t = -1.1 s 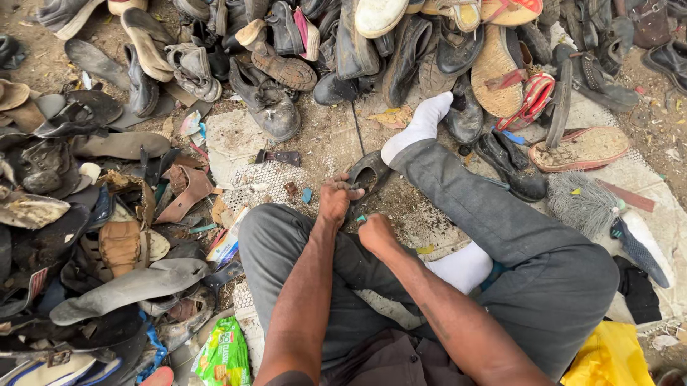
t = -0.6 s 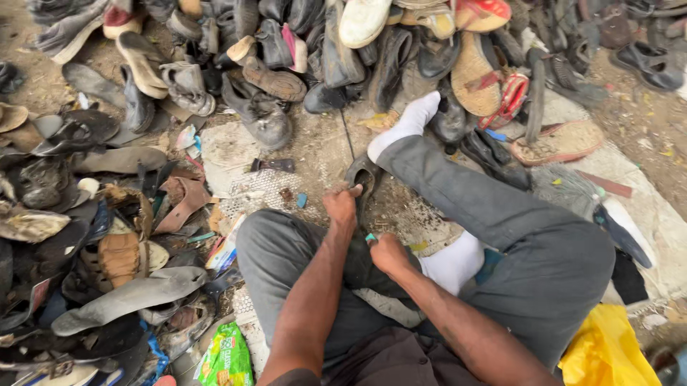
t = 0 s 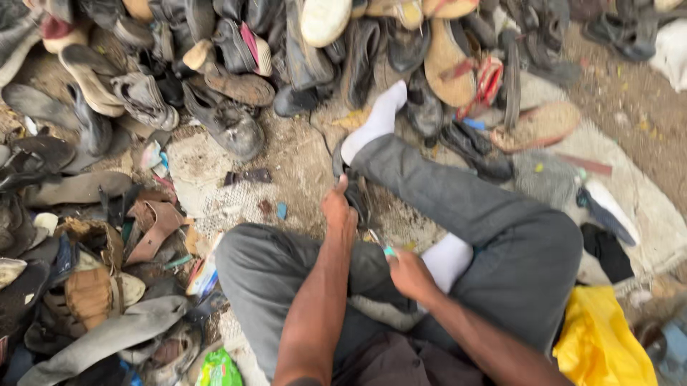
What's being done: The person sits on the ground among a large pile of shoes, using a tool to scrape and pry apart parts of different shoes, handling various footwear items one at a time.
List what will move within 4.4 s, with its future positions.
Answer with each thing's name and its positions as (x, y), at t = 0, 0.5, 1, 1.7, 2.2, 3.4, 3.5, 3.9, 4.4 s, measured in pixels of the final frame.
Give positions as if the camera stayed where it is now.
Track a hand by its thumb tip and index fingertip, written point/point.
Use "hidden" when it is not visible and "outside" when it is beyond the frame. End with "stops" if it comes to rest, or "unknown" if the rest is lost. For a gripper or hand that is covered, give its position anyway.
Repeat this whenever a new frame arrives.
knife with teal handle: (386, 249) (378, 246) (367, 245) (380, 235) (377, 200) (370, 213) (369, 211) (367, 247) (380, 235)
worn black leather shoe: (352, 182) (356, 181) (357, 182) (361, 181) (326, 206) (329, 202) (329, 201) (344, 195) (353, 180)
left hand: (342, 178)/(341, 178) (336, 174)/(339, 177) (336, 177)/(341, 180) (367, 211)/(363, 213) (371, 192)/(366, 189) (347, 167)/(348, 174) (348, 166)/(348, 178) (350, 169)/(348, 167) (362, 218)/(360, 209)
right hand: (388, 253)/(385, 246) (377, 256)/(374, 263) (360, 248)/(360, 251) (377, 238)/(372, 237) (376, 202)/(377, 200) (372, 218)/(372, 218) (373, 220)/(371, 218) (370, 254)/(371, 253) (381, 246)/(381, 244)

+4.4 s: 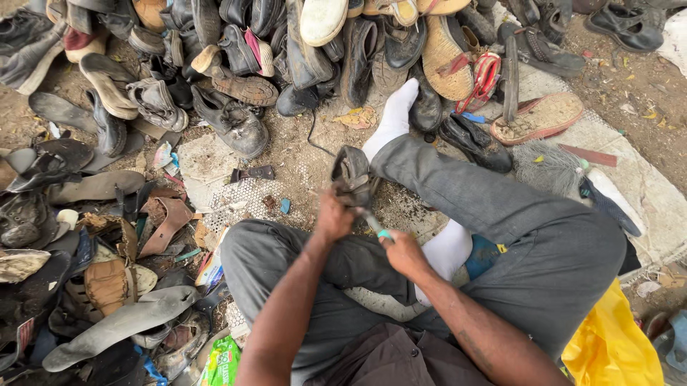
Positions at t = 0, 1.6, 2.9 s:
knife with teal handle: (380, 231) (406, 243) (409, 231)
worn black leather shoe: (352, 177) (350, 188) (192, 259)
left hand: (362, 214)/(360, 205) (371, 205)/(356, 213) (200, 281)/(196, 283)
right hand: (380, 241)/(381, 240) (405, 260)/(407, 249) (409, 245)/(408, 234)

